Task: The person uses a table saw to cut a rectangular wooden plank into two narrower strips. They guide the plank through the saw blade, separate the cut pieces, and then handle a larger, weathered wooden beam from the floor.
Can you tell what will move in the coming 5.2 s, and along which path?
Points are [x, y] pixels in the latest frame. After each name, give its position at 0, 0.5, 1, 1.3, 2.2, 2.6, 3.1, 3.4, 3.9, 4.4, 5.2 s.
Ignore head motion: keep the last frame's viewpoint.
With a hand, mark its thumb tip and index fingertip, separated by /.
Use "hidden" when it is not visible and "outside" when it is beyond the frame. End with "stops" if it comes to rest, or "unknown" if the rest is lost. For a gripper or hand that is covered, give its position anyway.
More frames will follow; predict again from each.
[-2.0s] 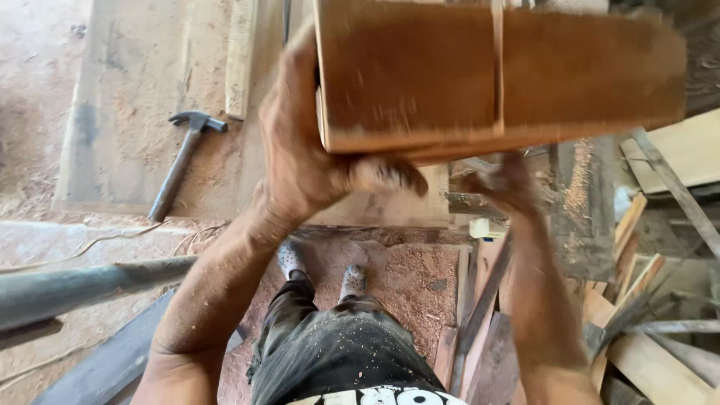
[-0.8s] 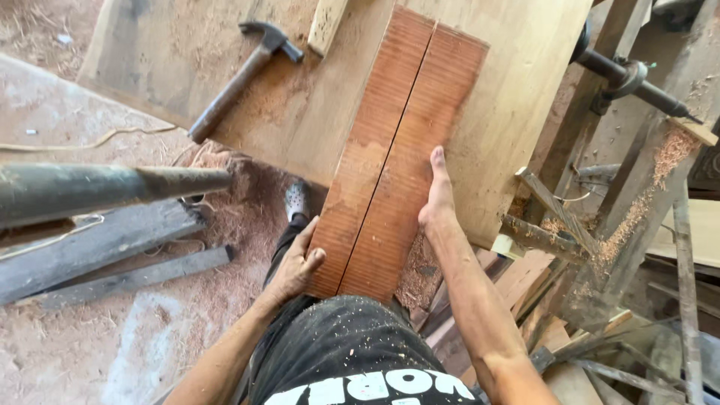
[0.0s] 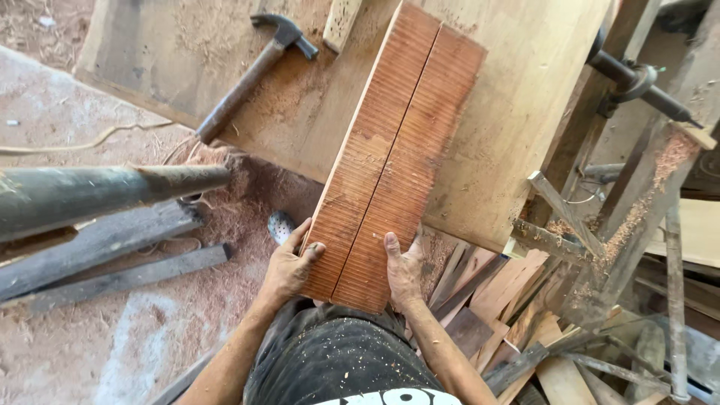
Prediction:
reddish-brown wooden plank: [391, 158] [382, 134] [387, 117] [392, 104] [400, 97] [409, 73] [430, 18] [437, 3] outside outside outside
left hand: [322, 247]/[310, 221] [316, 224]/[303, 201] [316, 208]/[302, 186] [322, 190]/[309, 171] [327, 178]/[313, 162] [339, 157]/[323, 141] [355, 97]/[348, 85] [365, 73]/[359, 64] [369, 71]/[363, 53] [376, 59]/[373, 50] [389, 24]/[383, 10]
right hand: [388, 236]/[414, 218] [386, 209]/[414, 195] [391, 194]/[405, 178] [397, 176]/[417, 161] [404, 165]/[420, 156] [415, 143]/[427, 142] [439, 90]/[452, 90] [448, 63]/[472, 71] [397, 163]/[431, 89] [405, 149]/[436, 80] [419, 122]/[450, 49]

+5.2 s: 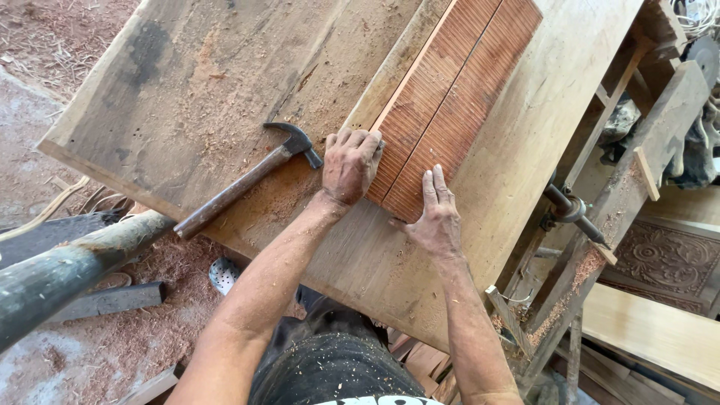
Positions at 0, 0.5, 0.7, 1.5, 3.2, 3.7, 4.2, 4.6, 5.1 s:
reddish-brown wooden plank: [450, 99] [463, 82] [459, 80] [454, 85] [529, 58] [536, 73] [538, 55] [545, 36] [506, 118]
narrow wooden strip with pale side: hidden hidden hidden hidden hidden hidden outside outside [277, 112]
left hand: [381, 147]/[378, 134] [400, 113]/[393, 107] [406, 103]/[397, 98] [429, 56]/[422, 52] unknown
right hand: [391, 227]/[430, 172] [406, 199]/[448, 143] [412, 190]/[452, 135] [426, 153]/[473, 94] [515, 67]/[553, 61] [502, 106]/[554, 87] [503, 106]/[550, 88] [506, 98]/[548, 86] [460, 186]/[497, 180]

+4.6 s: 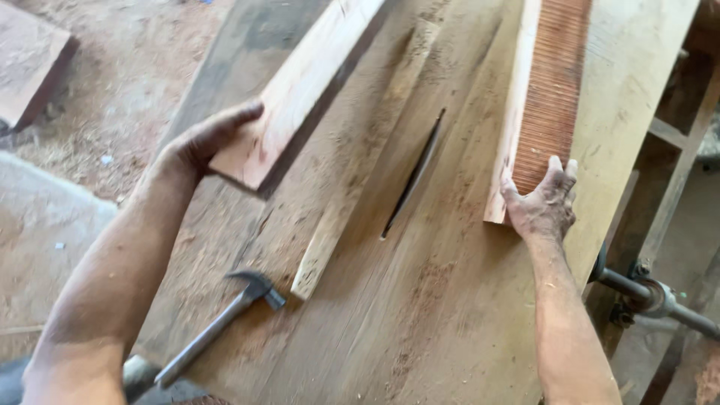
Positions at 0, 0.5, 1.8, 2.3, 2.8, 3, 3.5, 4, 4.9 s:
reddish-brown wooden plank: [544, 101] [507, 205] hidden hidden [501, 218] [501, 218] [498, 226] [416, 360] [344, 374]
narrow wooden strip with pale side: [306, 90] [300, 208] outside outside outside outside hidden hidden hidden
left hand: [265, 110]/[285, 120] [223, 403]/[233, 328] outside outside outside outside outside outside outside
right hand: [504, 182]/[556, 160] [457, 294]/[507, 281] outside outside outside [420, 394]/[434, 393] [434, 307]/[497, 285] outside [357, 371]/[397, 358]

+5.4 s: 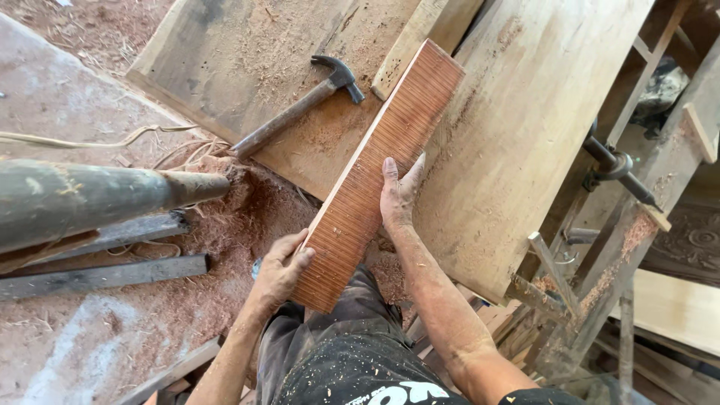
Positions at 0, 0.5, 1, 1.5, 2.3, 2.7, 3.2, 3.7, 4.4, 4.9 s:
reddish-brown wooden plank: [377, 174] [397, 143] [406, 134] [412, 127] [418, 117] [421, 113] [426, 105] [427, 104] [434, 96] [440, 89]
left hand: [310, 252]/[306, 232] [334, 227]/[335, 207] [345, 210]/[346, 193] [354, 202]/[354, 185] [362, 188]/[362, 173] [364, 184]/[365, 167] [369, 174]/[370, 159] [373, 167]/[373, 151] [382, 157]/[381, 141] [387, 150]/[385, 133]
right hand: [389, 158]/[424, 151] [408, 126]/[446, 126] [418, 110]/[456, 111] [423, 100]/[463, 102] [430, 87]/[470, 92] [433, 84]/[470, 89] [437, 81]/[471, 86] [414, 112]/[442, 107] [418, 102]/[457, 100] [423, 95]/[457, 93]

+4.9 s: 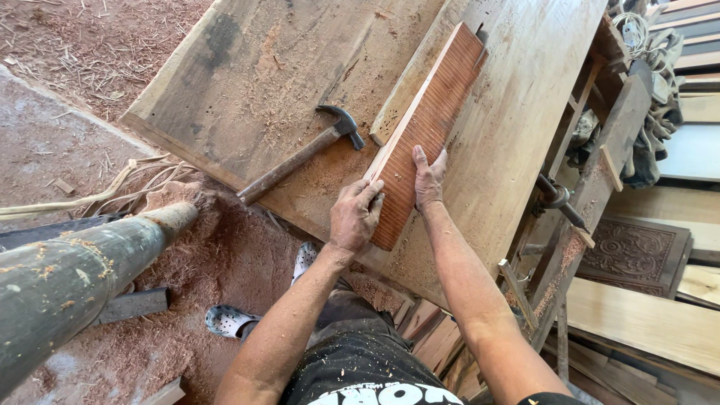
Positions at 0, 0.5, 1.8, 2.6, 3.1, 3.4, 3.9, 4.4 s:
reddish-brown wooden plank: [424, 133] [426, 126] [437, 105] [440, 102] [442, 98] [444, 96] stops
left hand: [386, 193]/[384, 177] [389, 186]/[387, 172] [398, 170]/[396, 155] [402, 160]/[401, 145] [403, 163]/[400, 146] [405, 162]/[402, 145] [407, 159]/[405, 141] [411, 154]/[407, 136]
right hand: [415, 142]/[439, 138] [417, 136]/[447, 140] [427, 122]/[451, 122] [420, 145]/[442, 147] [408, 165]/[430, 155] [411, 162]/[432, 154] [413, 159]/[432, 151] [415, 156]/[438, 150]

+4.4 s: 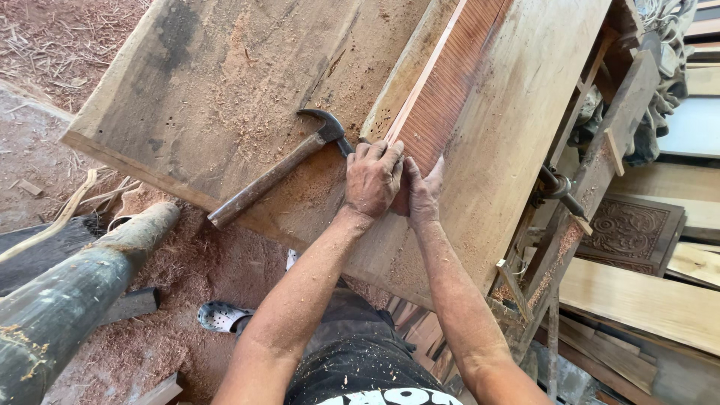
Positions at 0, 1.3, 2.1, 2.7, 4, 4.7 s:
reddish-brown wooden plank: [444, 84] [451, 76] [453, 70] [452, 70] [457, 62] [465, 60]
left hand: [404, 158]/[400, 137] [409, 149]/[406, 128] [413, 141]/[409, 121] [415, 138]/[412, 117] [423, 125]/[418, 105] [427, 114]/[426, 97]
right hand: [408, 158]/[434, 147] [414, 148]/[441, 139] [418, 142]/[441, 134] [420, 138]/[443, 128] [426, 125]/[453, 119] [425, 113]/[452, 101]

